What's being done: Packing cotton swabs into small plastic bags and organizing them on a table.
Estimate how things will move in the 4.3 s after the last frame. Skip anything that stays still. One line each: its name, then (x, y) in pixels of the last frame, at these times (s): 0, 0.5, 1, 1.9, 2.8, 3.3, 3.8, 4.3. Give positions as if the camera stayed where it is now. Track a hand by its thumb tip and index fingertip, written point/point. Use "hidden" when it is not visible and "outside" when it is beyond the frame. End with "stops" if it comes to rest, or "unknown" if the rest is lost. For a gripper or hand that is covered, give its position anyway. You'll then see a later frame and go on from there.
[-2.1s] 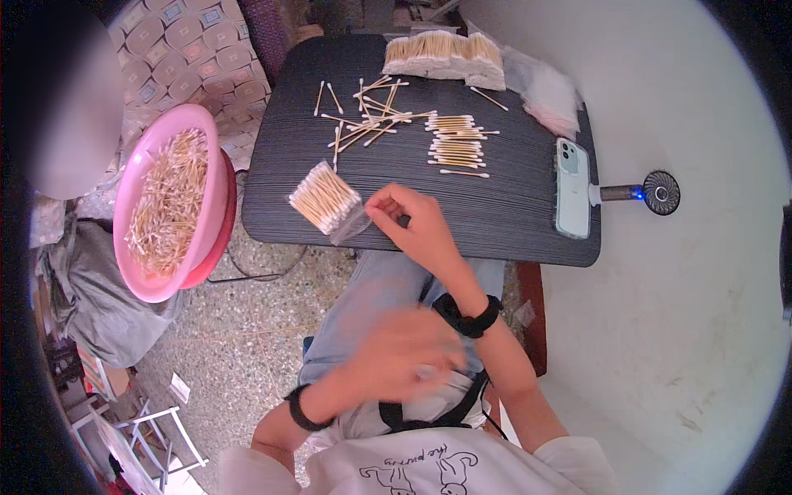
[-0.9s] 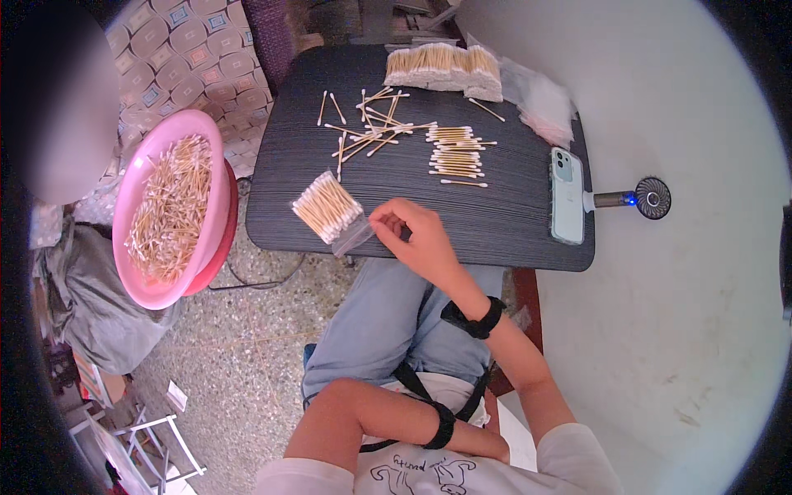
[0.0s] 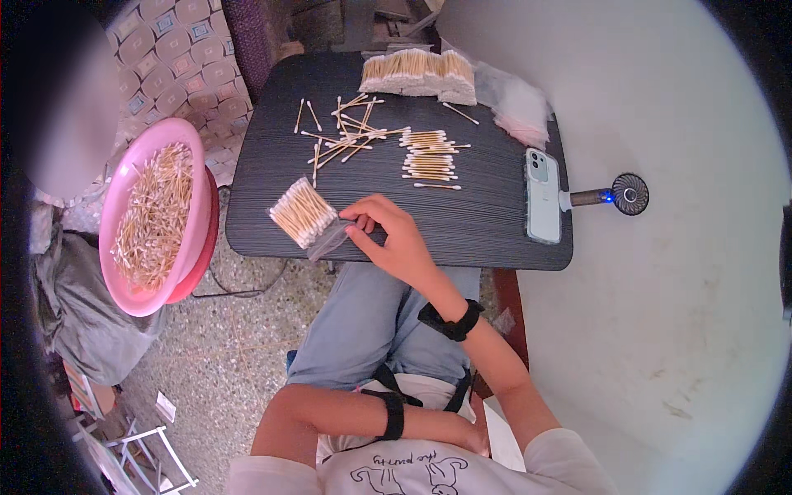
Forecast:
bunch of wooden cotton swabs: (428, 166) (428, 166) (428, 166) (434, 172) (438, 184) (440, 198) (445, 210) hidden
left hand: (482, 461)/(473, 450) (481, 461)/(469, 452) (478, 371)/(481, 367) (427, 198)/(428, 158) (426, 196)/(432, 163) (422, 207)/(427, 190) (427, 216)/(427, 204) (436, 225)/(435, 212)
right hand: (349, 231)/(345, 215) (350, 233)/(344, 217) (429, 221)/(433, 185) (432, 189)/(441, 152) (443, 192)/(447, 169) (444, 207)/(443, 192) (448, 216)/(447, 201) (435, 198)/(422, 177)

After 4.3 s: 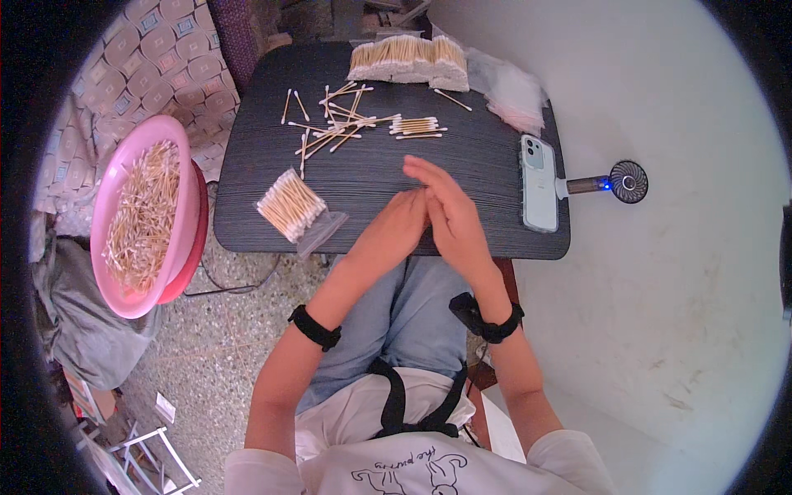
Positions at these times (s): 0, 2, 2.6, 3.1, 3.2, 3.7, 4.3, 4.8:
small clear zip bag of cotton swabs: (295, 208) (295, 206) (309, 217) stops
bunch of wooden cotton swabs: hidden (392, 249) (351, 251) (341, 244) stops
left hand: (428, 215)/(427, 202) (330, 239)/(323, 224) (330, 256)/(327, 248) (333, 244)/(328, 239) unknown
right hand: (426, 187)/(412, 166) (401, 264)/(409, 268) (360, 258)/(363, 272) (347, 252)/(353, 269) (345, 248)/(351, 266) (346, 247)/(346, 265) (345, 249)/(350, 255) (339, 248)/(345, 250)

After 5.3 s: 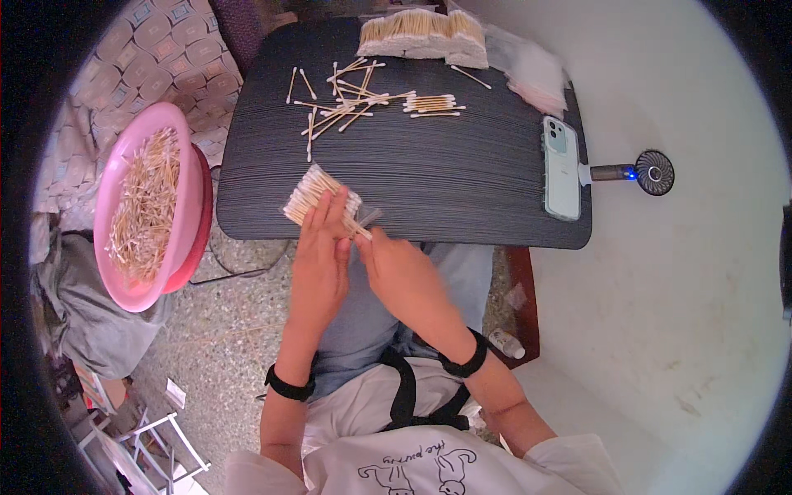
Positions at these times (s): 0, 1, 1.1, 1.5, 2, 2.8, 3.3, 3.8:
small clear zip bag of cotton swabs: (323, 202) (323, 198) (324, 196) (358, 212) (396, 262) (397, 269) (321, 207) (316, 204)
left hand: (348, 236)/(346, 204) (351, 228)/(330, 186) (347, 223)/(326, 183) (365, 231)/(335, 175) (406, 277)/(400, 243) (392, 257)/(395, 252) (320, 182)/(312, 176) (302, 174)/(298, 177)
right hand: (359, 240)/(376, 249) (368, 225)/(373, 216) (370, 224)/(377, 217) (398, 206)/(394, 200) (414, 232)/(401, 207) (410, 233)/(397, 208) (420, 170)/(438, 126) (397, 126)/(421, 85)

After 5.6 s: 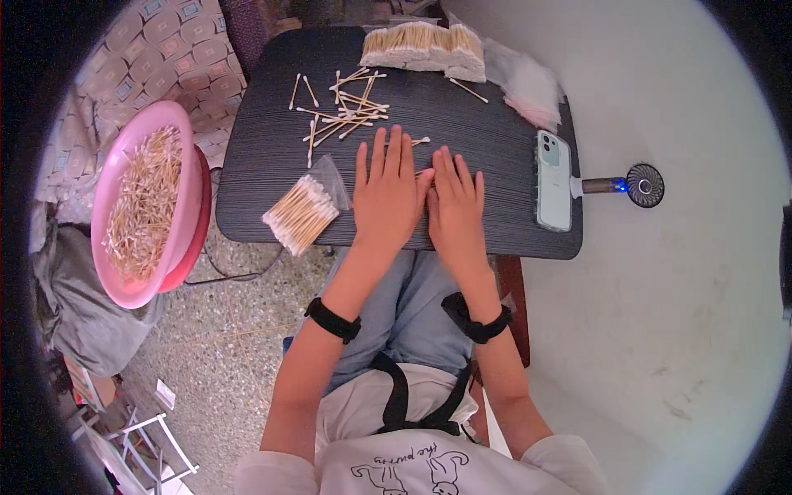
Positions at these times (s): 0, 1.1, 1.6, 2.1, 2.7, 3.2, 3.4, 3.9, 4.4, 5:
small clear zip bag of cotton swabs: (304, 210) (304, 210) (304, 210) (304, 210) (304, 210) (304, 210) (304, 210) (304, 210) (314, 204) (334, 205)
small bunch of wooden cotton swabs: (426, 170) (436, 172) (435, 183) (430, 198) (438, 215) (433, 219) (433, 232) (421, 245) (405, 191) (384, 241)
left hand: (424, 170)/(406, 136) (430, 180)/(422, 147) (412, 163)/(410, 139) (424, 203)/(426, 162) (417, 223)/(423, 200) (418, 218)/(416, 208) (419, 235)/(415, 225) (420, 253)/(420, 241) (339, 220)/(317, 179) (365, 244)/(368, 209)
right hand: (429, 191)/(438, 156) (454, 157)/(445, 143) (459, 164)/(450, 144) (434, 207)/(428, 170) (443, 222)/(442, 207) (444, 222)/(442, 209) (439, 238)/(440, 225) (434, 252)/(438, 250) (425, 195)/(425, 210) (408, 246)/(408, 266)

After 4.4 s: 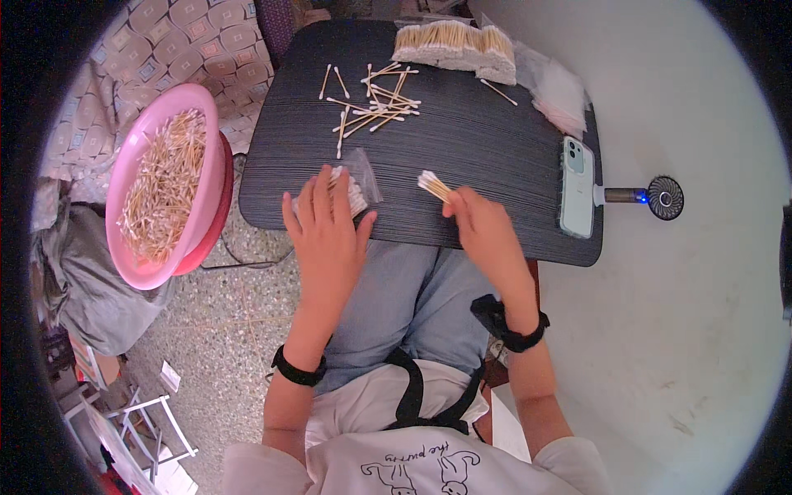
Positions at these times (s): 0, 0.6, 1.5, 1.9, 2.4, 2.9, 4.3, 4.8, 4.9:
small clear zip bag of cotton swabs: (340, 196) (361, 198) (366, 204) (372, 205) (369, 202) (370, 202) (368, 207) (383, 208) (402, 220)
small bunch of wooden cotton swabs: (438, 188) (418, 238) (408, 227) (403, 216) (398, 212) (401, 210) hidden hidden hidden
left hand: (365, 213)/(345, 171) (389, 239)/(396, 204) (400, 232)/(404, 200) (386, 234)/(395, 201) (381, 223)/(388, 190) (384, 221)/(391, 190) (379, 221)/(395, 202) (381, 223)/(385, 183) (397, 230)/(400, 180)
right hand: (453, 194)/(451, 209) (433, 244)/(430, 264) (419, 228)/(413, 256) (412, 226)/(407, 248) (405, 217)/(411, 223) (412, 225)/(419, 218) (404, 226)/(408, 211) (425, 215)/(420, 205) (435, 211)/(428, 203)

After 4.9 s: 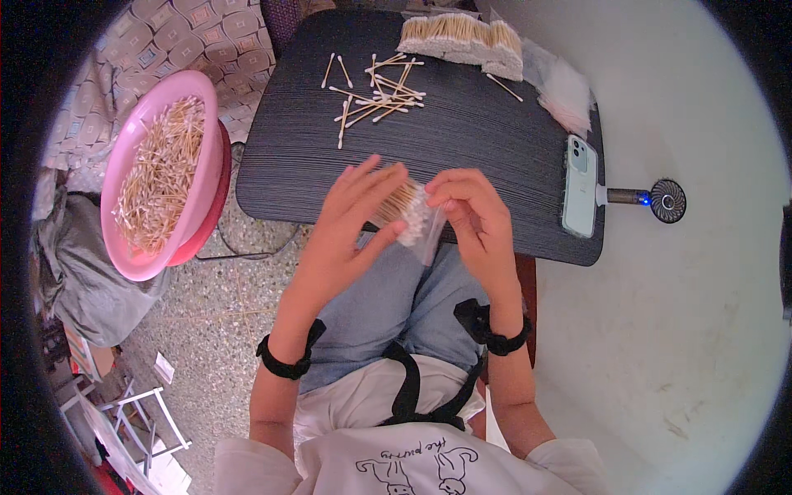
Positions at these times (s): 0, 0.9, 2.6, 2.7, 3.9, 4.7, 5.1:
small clear zip bag of cotton swabs: (403, 213) (424, 199) (431, 200) (431, 200) (424, 201) (425, 220) (403, 212)
left hand: (398, 223)/(403, 173) (418, 192)/(428, 173) (418, 185)/(428, 178) (419, 185)/(429, 177) (421, 185)/(434, 171) (423, 188)/(423, 177) (400, 190)/(396, 177)
right hand: (438, 205)/(431, 197) (429, 198)/(438, 166) (427, 191)/(419, 165) (426, 193)/(420, 165) (434, 186)/(418, 164) (439, 211)/(430, 196) (473, 209)/(476, 179)

